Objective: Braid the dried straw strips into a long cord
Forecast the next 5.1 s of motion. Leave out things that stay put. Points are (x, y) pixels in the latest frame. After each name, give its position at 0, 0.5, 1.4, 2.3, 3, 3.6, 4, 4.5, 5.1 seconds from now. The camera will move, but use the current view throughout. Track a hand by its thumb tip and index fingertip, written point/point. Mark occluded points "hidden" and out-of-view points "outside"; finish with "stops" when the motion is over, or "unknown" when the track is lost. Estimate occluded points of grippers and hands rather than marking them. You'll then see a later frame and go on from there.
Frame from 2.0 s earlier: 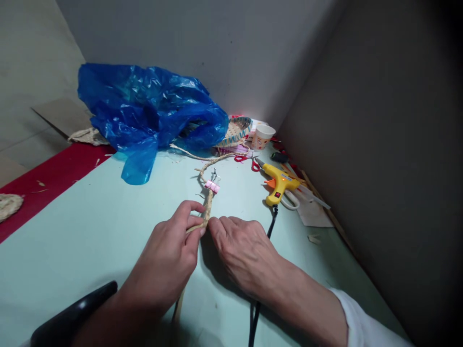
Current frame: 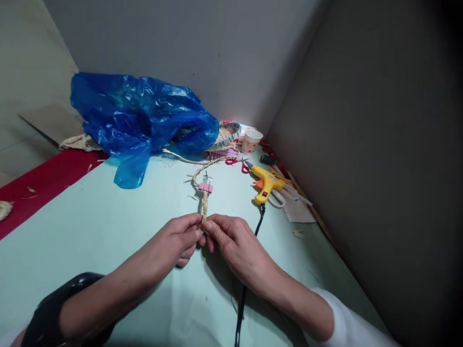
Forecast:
left hand: (211, 228)/(210, 235) (210, 227)/(213, 232) (207, 228)/(200, 250) (206, 231)/(206, 246) (206, 228)/(203, 243) (204, 229)/(199, 249) (210, 230)/(203, 246) (208, 234)/(203, 246) (206, 229)/(209, 237)
right hand: (206, 221)/(211, 248) (220, 240)/(213, 245) (217, 241)/(215, 246) (214, 254)/(209, 234) (228, 222)/(230, 232) (219, 230)/(217, 240) (217, 234)/(219, 243) (214, 253)/(208, 253) (190, 274)/(185, 255)

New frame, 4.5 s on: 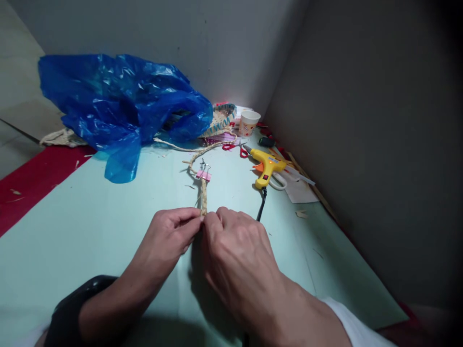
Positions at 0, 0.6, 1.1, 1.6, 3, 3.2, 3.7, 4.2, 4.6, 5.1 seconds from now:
left hand: (208, 222)/(205, 234) (206, 216)/(209, 224) (199, 215)/(200, 222) (193, 218)/(193, 200) (196, 241)/(200, 251) (187, 252)/(201, 234) (197, 210)/(196, 206) (208, 215)/(201, 233) (207, 220)/(198, 238) (207, 220)/(192, 239)
right hand: (216, 239)/(210, 240) (193, 263)/(186, 244) (193, 214)/(197, 225) (194, 217)/(197, 232) (200, 213)/(198, 227) (196, 217)/(196, 224) (204, 211)/(207, 218) (210, 218)/(204, 225) (214, 225)/(215, 233) (200, 258)/(194, 255)

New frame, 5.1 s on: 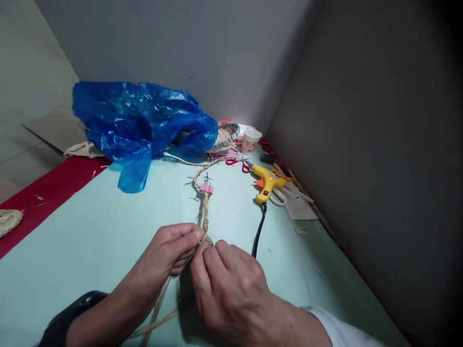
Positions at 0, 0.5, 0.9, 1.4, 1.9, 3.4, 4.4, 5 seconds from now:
braided straw cord: (205, 208) (200, 209) (202, 210) (203, 209) (201, 209) (199, 216) (195, 218) (198, 216)
left hand: (209, 233)/(194, 251) (204, 237)/(202, 247) (202, 239)/(204, 250) (196, 240)/(184, 267) (204, 243)/(203, 274) (206, 243)/(204, 249) (194, 244)/(197, 222) (188, 242)/(189, 248)
right hand: (201, 270)/(195, 267) (199, 235)/(201, 249) (204, 234)/(206, 257) (207, 232)/(205, 256) (205, 231)/(207, 259) (204, 275)/(196, 280) (197, 250)/(201, 259) (197, 242)/(195, 260)

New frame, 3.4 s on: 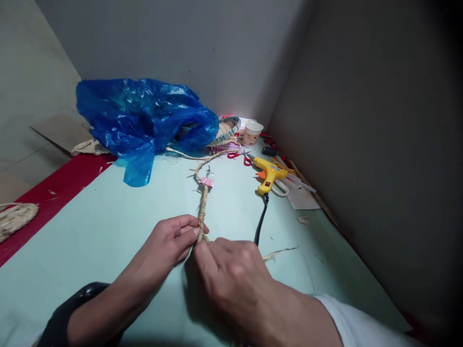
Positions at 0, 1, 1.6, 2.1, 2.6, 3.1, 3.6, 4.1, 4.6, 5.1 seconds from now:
braided straw cord: (203, 205) (198, 207) (201, 205) (199, 205) (203, 205) (201, 211) (202, 211) (202, 208) (191, 206) (174, 185)
pink binder clip: (207, 182) (207, 182) (207, 182) (207, 182) (207, 182) (207, 182) (207, 182) (207, 182) (202, 183) (199, 175)
left hand: (209, 230)/(208, 237) (198, 231)/(200, 212) (192, 229)/(194, 235) (198, 264)/(209, 264) (206, 224)/(202, 236) (205, 236)/(198, 245) (203, 239)/(202, 250) (206, 235)/(200, 244) (183, 233)/(179, 243) (150, 197)/(148, 207)
right hand: (208, 259)/(201, 264) (202, 236)/(205, 244) (201, 229)/(200, 246) (195, 227)/(195, 239) (202, 230)/(202, 234) (210, 237)/(210, 245) (203, 259)/(203, 261) (192, 282)/(191, 278) (203, 175)/(208, 183) (205, 173)/(210, 174)

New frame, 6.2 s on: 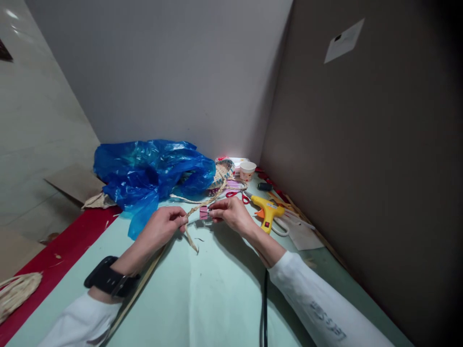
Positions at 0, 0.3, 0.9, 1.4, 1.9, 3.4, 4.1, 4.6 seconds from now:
braided straw cord: (194, 209) (210, 201) (205, 205) (202, 208) (202, 228) (199, 199) stops
pink binder clip: (204, 212) (205, 211) (203, 224) (204, 228) (204, 258) (200, 219) stops
left hand: (188, 219)/(184, 229) (199, 216)/(196, 226) (205, 233)/(199, 243) (208, 241)/(203, 251) (206, 267)/(200, 290) (203, 232)/(201, 232) (202, 225)/(199, 223) (198, 227)/(194, 229)
right hand: (210, 213)/(208, 212) (212, 212)/(210, 214) (208, 219)/(205, 209) (209, 220)/(205, 218) (207, 248)/(204, 251) (203, 226)/(199, 223) (211, 217)/(212, 220) (219, 211)/(215, 214)

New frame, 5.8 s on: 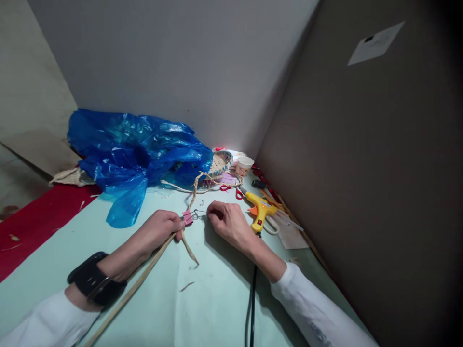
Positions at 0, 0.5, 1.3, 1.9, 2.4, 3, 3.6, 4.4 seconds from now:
pink binder clip: (188, 219) (189, 217) (190, 214) (193, 215) (194, 216) (200, 220) stops
left hand: (186, 226)/(180, 236) (188, 223)/(183, 232) (187, 222)/(184, 231) (191, 224)/(190, 235) unknown

